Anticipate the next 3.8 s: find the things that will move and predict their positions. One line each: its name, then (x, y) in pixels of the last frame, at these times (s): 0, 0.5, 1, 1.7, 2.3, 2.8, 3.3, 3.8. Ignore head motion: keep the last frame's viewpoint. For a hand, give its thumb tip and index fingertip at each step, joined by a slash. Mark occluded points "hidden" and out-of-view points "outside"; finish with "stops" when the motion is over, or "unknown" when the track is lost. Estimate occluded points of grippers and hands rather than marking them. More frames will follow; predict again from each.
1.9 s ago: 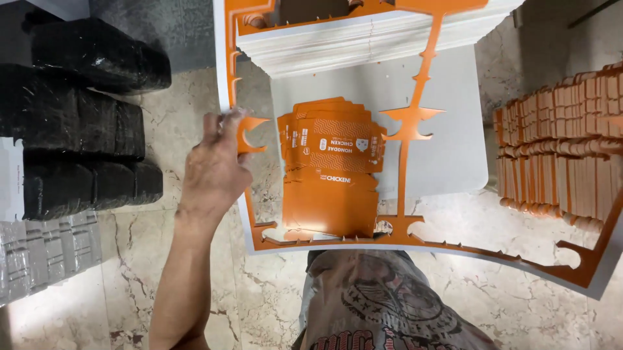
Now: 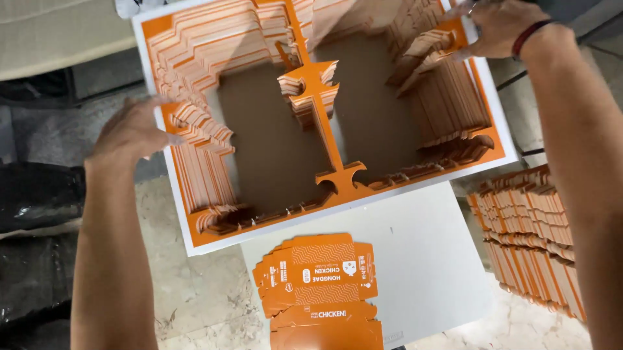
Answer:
small stack of flat orange chicken box blanks: (319, 301) (319, 301) (319, 301) (311, 296) (316, 297) (347, 291) (337, 280) (439, 312)
left hand: (177, 140)/(167, 100) (186, 148)/(172, 103) (212, 310)/(180, 310) outside outside/(295, 344) outside/(297, 328) (292, 346)/(282, 317) outside/(410, 335)
right hand: (453, 59)/(452, 15) (445, 67)/(440, 24) (455, 249)/(471, 228) (349, 344)/(360, 317) outside/(380, 335) outside outside outside

